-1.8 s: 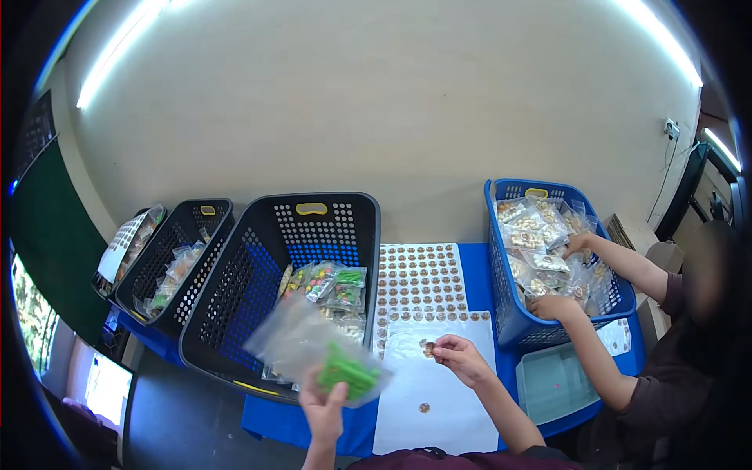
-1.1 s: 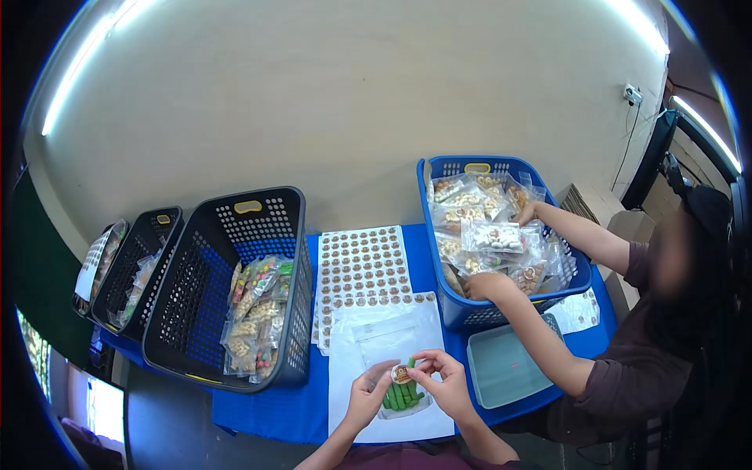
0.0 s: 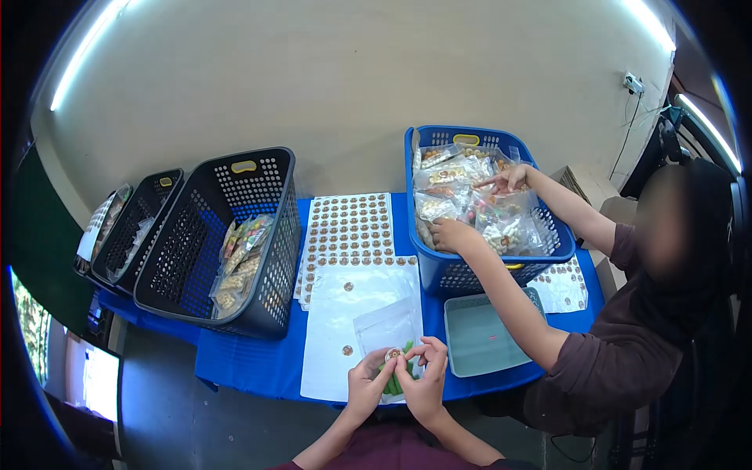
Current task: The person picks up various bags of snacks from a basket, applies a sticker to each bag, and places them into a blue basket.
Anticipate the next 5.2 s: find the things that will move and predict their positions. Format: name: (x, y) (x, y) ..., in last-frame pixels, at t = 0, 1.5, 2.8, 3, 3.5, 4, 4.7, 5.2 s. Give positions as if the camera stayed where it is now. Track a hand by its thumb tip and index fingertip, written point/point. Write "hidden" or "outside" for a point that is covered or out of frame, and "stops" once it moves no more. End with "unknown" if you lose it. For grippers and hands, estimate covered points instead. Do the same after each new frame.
clear bag of green stick snacks: (392, 343) (344, 350) (324, 353) (334, 348) (405, 324) (462, 317) (481, 352) (452, 333)
round brown logo sticker: (394, 356) (341, 355) (323, 356) (334, 349) (405, 328) (459, 322) hidden hidden
left hand: (393, 362)/(393, 351) (337, 356)/(340, 356) (317, 355)/(320, 354) (328, 347)/(332, 346) (404, 320)/(404, 323) (452, 324)/(450, 322) (476, 333)/(476, 337) (438, 308)/(431, 322)
right hand: (402, 358)/(425, 338) (343, 352)/(347, 354) (327, 352)/(326, 355) (339, 347)/(337, 346) (407, 336)/(409, 330) (464, 320)/(460, 320) (493, 338)/(499, 336) (469, 350)/(476, 348)

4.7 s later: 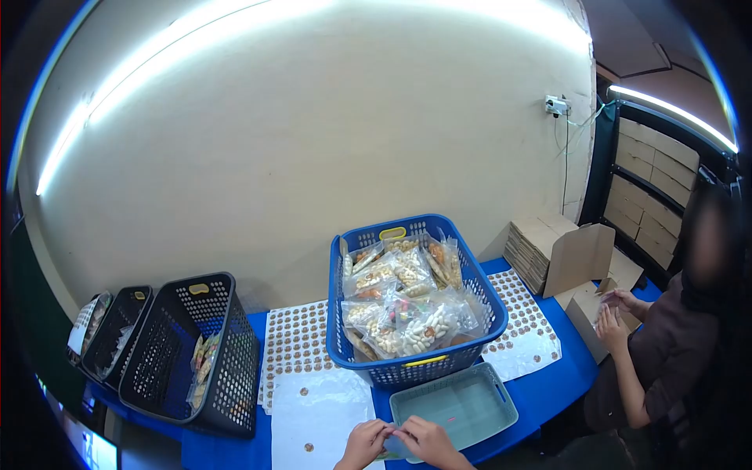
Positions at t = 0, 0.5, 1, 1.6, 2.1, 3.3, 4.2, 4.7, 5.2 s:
clear bag of green stick snacks: (394, 448) (349, 436) (342, 441) (417, 459) (417, 441) (491, 419) (470, 398) (377, 317) (408, 327)
round brown logo sticker: hidden hidden hidden hidden hidden (501, 423) (481, 407) (387, 335) hidden
left hand: (389, 430)/(392, 433) (334, 415)/(335, 425) (322, 417)/(328, 429) (415, 450)/(420, 446) (416, 418)/(409, 423) (443, 424)/(463, 429) (467, 429)/(466, 431) (411, 354)/(409, 342) (363, 371)/(358, 356)
right hand: (398, 436)/(407, 433) (367, 449)/(375, 447) (379, 460)/(379, 448) (428, 457)/(427, 451) (429, 457)/(436, 458) (512, 437)/(496, 434) (493, 441)/(485, 442) (514, 439)/(509, 437) (504, 442)/(504, 450)

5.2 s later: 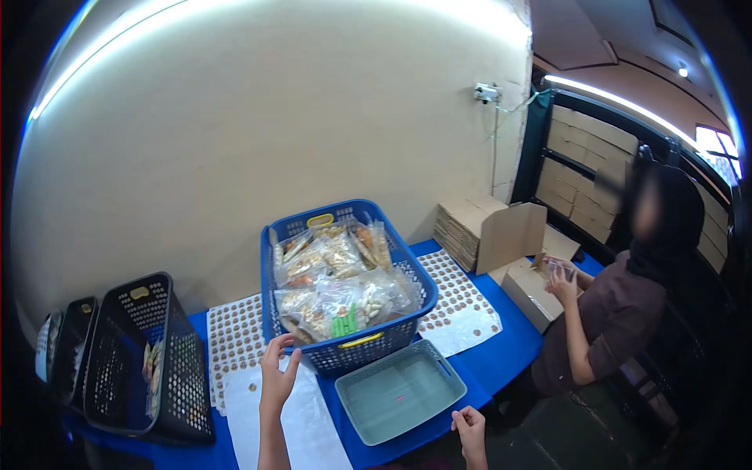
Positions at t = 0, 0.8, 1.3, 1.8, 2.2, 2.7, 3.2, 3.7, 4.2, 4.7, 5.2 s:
clear bag of multicolored round candies: hidden (163, 350) (163, 350) (163, 350) (163, 350) (163, 350) (163, 350) (158, 350) (155, 326) (227, 431) (252, 442)
left hand: (299, 353)/(292, 338) (119, 409)/(118, 405) (117, 365)/(119, 361) (165, 357)/(163, 352) (179, 352)/(179, 349) (184, 380)/(182, 372) (184, 374)/(181, 363) (164, 345)/(163, 340) (129, 345)/(124, 332) (194, 431)/(203, 426) outside/(240, 454)
right hand: (454, 412)/(457, 420) (293, 425)/(295, 429) outside/(305, 451) outside/(302, 462) outside/(298, 462) outside/(299, 463) outside/(299, 463) outside/(299, 463) outside/(301, 464) outside/(316, 466) (260, 447)/(258, 444)

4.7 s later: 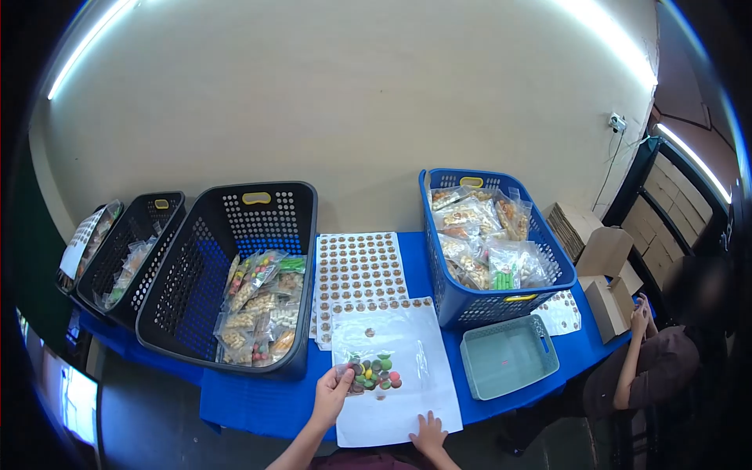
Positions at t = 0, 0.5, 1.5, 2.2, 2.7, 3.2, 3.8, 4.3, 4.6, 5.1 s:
clear bag of multicolored round candies: (382, 371) (413, 384) (202, 317) (219, 321) (216, 321) (213, 321) (212, 324) (218, 317) (221, 312) (226, 313)
round brown logo sticker: (428, 302) (428, 302) (428, 302) (428, 302) (416, 314) (415, 313) (419, 313) (425, 325) (402, 369) (420, 360)
left hand: (350, 371)/(356, 365) (406, 420)/(409, 398) (204, 316)/(207, 302) (233, 318)/(224, 308) (229, 316)/(222, 310) (223, 317)/(216, 311) (222, 321)/(215, 315) (226, 319)/(221, 312) stops
right hand: (410, 436)/(421, 416) (416, 390)/(406, 387) (382, 439)/(389, 411) (396, 383)/(400, 369) (416, 321)/(421, 317) (418, 316)/(422, 317) (421, 318)/(425, 316) (424, 326)/(427, 328) (402, 369)/(405, 370) (427, 360)/(427, 355)

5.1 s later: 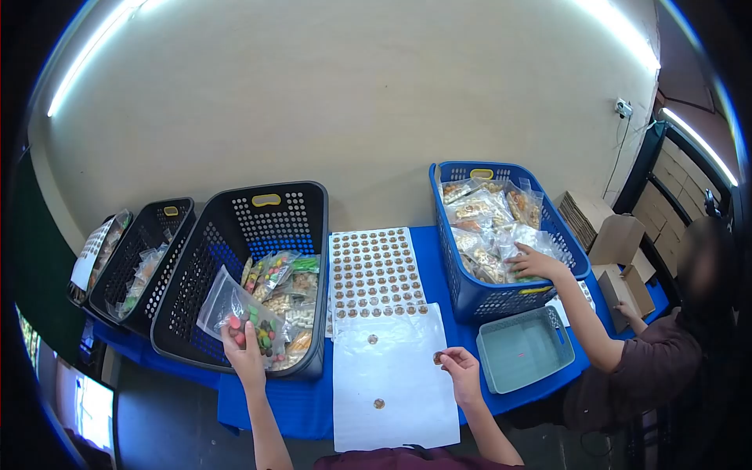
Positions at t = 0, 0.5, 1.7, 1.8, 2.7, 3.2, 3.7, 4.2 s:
clear bag of multicolored round candies: (242, 318) (400, 374) (411, 369) (415, 370) (487, 345) (520, 343) (526, 341) (529, 345)
round brown logo sticker: (438, 358) (444, 383) (413, 368) (416, 368) (500, 343) (530, 340) (539, 340) (541, 340)
left hand: (246, 324)/(239, 317) (404, 380)/(401, 366) (409, 375)/(408, 367) (412, 372)/(412, 366) (487, 357)/(484, 346) (522, 356)/(514, 345) (528, 353)/(522, 342) (529, 346)/(527, 344)
right hand: (445, 357)/(444, 351) (451, 378)/(451, 371) (420, 372)/(442, 362) (421, 370)/(438, 359) (491, 347)/(488, 345) (520, 346)/(519, 345) (530, 339)/(526, 343) (534, 339)/(528, 346)

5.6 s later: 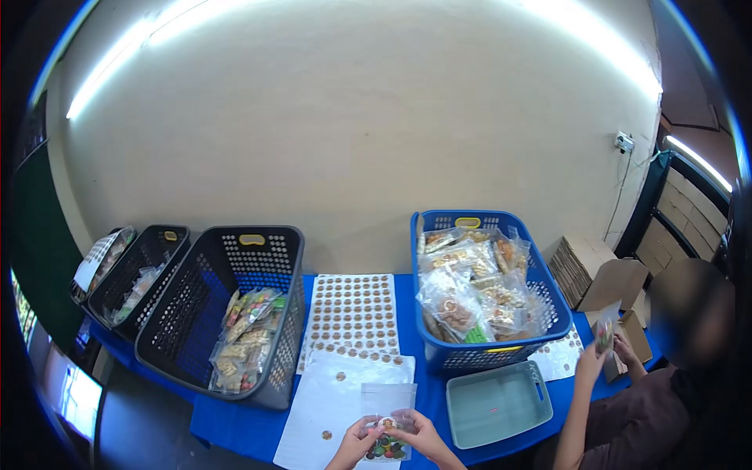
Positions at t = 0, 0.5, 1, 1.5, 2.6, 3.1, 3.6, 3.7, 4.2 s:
clear bag of multicolored round candies: (387, 423) (334, 447) outside outside (302, 469) outside (368, 452) (372, 443) (380, 417)
round brown logo sticker: (387, 423) (334, 446) outside outside hidden hidden hidden hidden hidden
left hand: (383, 430)/(382, 421) (324, 448)/(330, 444) outside outside (288, 442)/(292, 444) (340, 456)/(353, 450) (368, 437)/(364, 438) (366, 426)/(362, 428) (353, 387)/(363, 401)
right hand: (392, 430)/(393, 418) (336, 452)/(338, 443) outside outside outside outside (370, 450)/(378, 450) (375, 446)/(383, 446) (424, 436)/(417, 434)

